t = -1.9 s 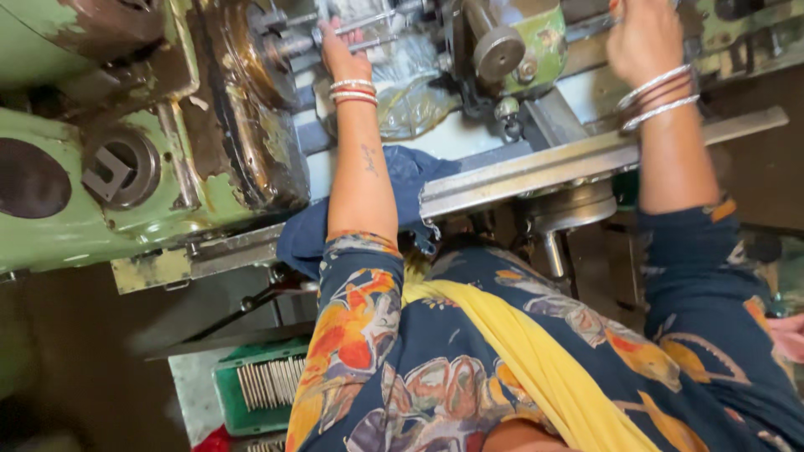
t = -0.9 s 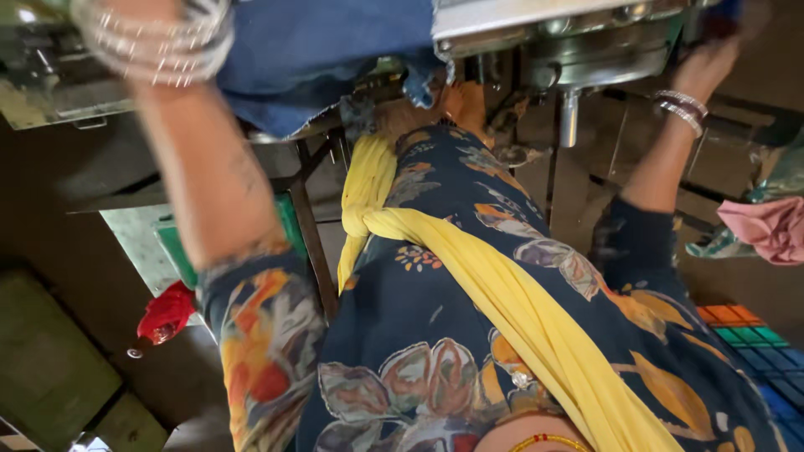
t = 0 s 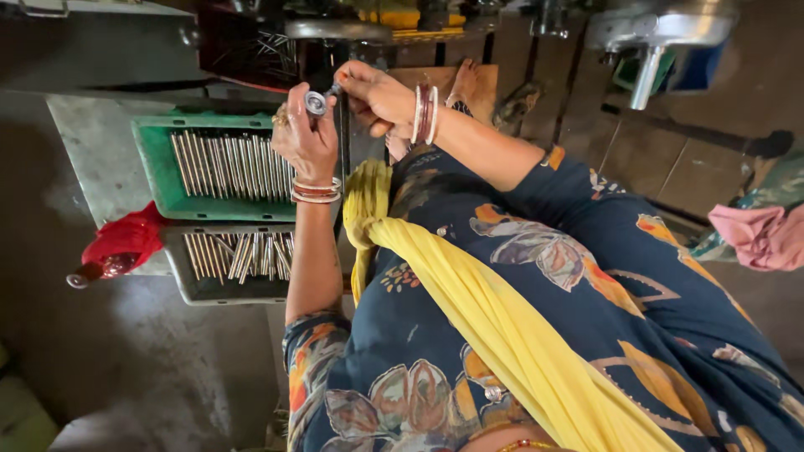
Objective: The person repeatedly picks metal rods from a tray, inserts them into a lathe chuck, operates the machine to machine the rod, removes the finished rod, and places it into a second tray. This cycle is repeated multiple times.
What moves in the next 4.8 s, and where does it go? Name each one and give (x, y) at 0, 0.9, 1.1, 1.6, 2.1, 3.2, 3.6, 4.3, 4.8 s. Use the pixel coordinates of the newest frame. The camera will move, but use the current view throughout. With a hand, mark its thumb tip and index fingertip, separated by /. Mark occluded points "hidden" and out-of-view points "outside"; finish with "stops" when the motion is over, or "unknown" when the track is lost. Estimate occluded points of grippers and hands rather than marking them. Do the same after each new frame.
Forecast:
steel rod: hidden hidden hidden hidden (227, 241) (323, 127) (298, 51) (276, 82) (267, 91)
metal ring clamp (lathe dog): (317, 102) hidden hidden outside outside (299, 49) (304, 40) (276, 80) (267, 89)
left hand: (331, 94)/(302, 82) (321, 92)/(307, 82) (304, 143)/(274, 133) (233, 243)/(226, 238) (230, 247)/(218, 245) (304, 59)/(299, 33) (323, 42)/(288, 22) (301, 57)/(280, 88) (284, 62)/(274, 93)
right hand: (341, 83)/(345, 91) (358, 40)/(358, 37) outside/(424, 4) (476, 3)/(474, 20) outside/(463, 12) (336, 36)/(336, 41) (324, 15)/(338, 48) (438, 47)/(436, 59) (426, 64)/(425, 68)

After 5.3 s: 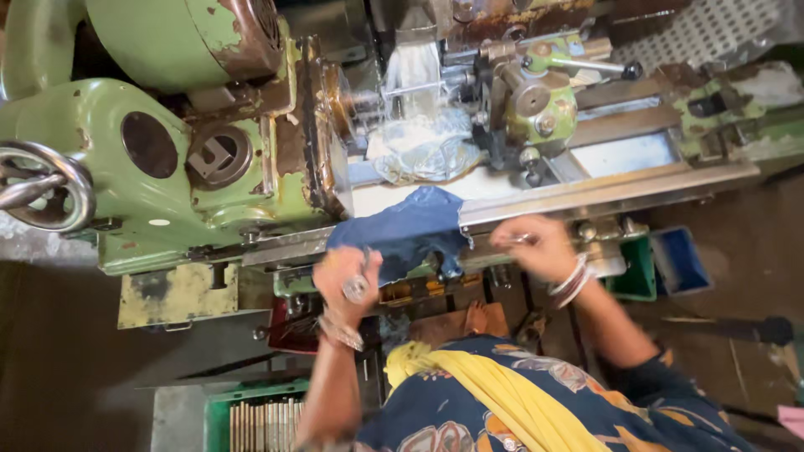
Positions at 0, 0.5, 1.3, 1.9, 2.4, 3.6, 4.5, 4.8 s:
steel rod: (412, 88) (442, 78) hidden hidden hidden (434, 109) (432, 104) (428, 104)
steel rod: (356, 288) (452, 103) (444, 92) (439, 83) (436, 83) (425, 91) stops
metal ring clamp (lathe dog): (356, 286) (379, 191) (405, 85) (400, 84) (399, 84) (391, 93) stops
left hand: (380, 251)/(365, 266) (423, 45)/(433, 48) (405, 66)/(412, 75) (402, 65)/(407, 75) (402, 62)/(407, 70) (384, 65)/(399, 68) (382, 71)/(400, 72) (377, 68)/(396, 65)
right hand: (507, 242)/(498, 236) (621, 47)/(617, 42) (630, 72)/(626, 61) (628, 63)/(625, 62) (630, 62)/(626, 59) (629, 65)/(625, 63) (624, 55)/(620, 60) (618, 96)/(619, 85)

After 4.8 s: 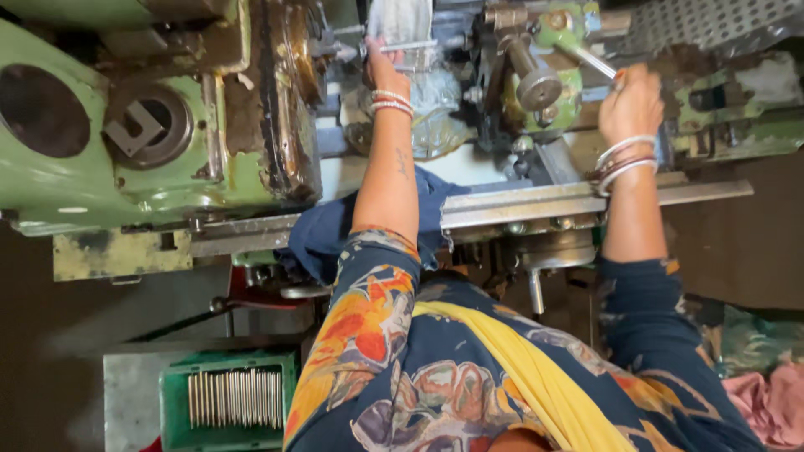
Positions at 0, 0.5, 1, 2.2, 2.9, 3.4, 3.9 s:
steel rod: (410, 68) hidden hidden hidden (295, 341) hidden hidden
steel rod: (408, 45) (409, 45) (426, 47) hidden hidden hidden hidden
metal ring clamp (lathe dog): hidden hidden hidden (276, 361) (296, 323) (394, 249) (382, 245)
left hand: (351, 16)/(374, 12) (393, 12)/(400, 21) (435, 69)/(401, 44) (278, 369)/(254, 365) (297, 342)/(301, 337) (259, 405)/(255, 399) outside
right hand: (621, 84)/(624, 72) outside (618, 208)/(622, 216) (293, 340)/(298, 352) (315, 303)/(315, 306) (405, 251)/(407, 255) (393, 248)/(394, 251)

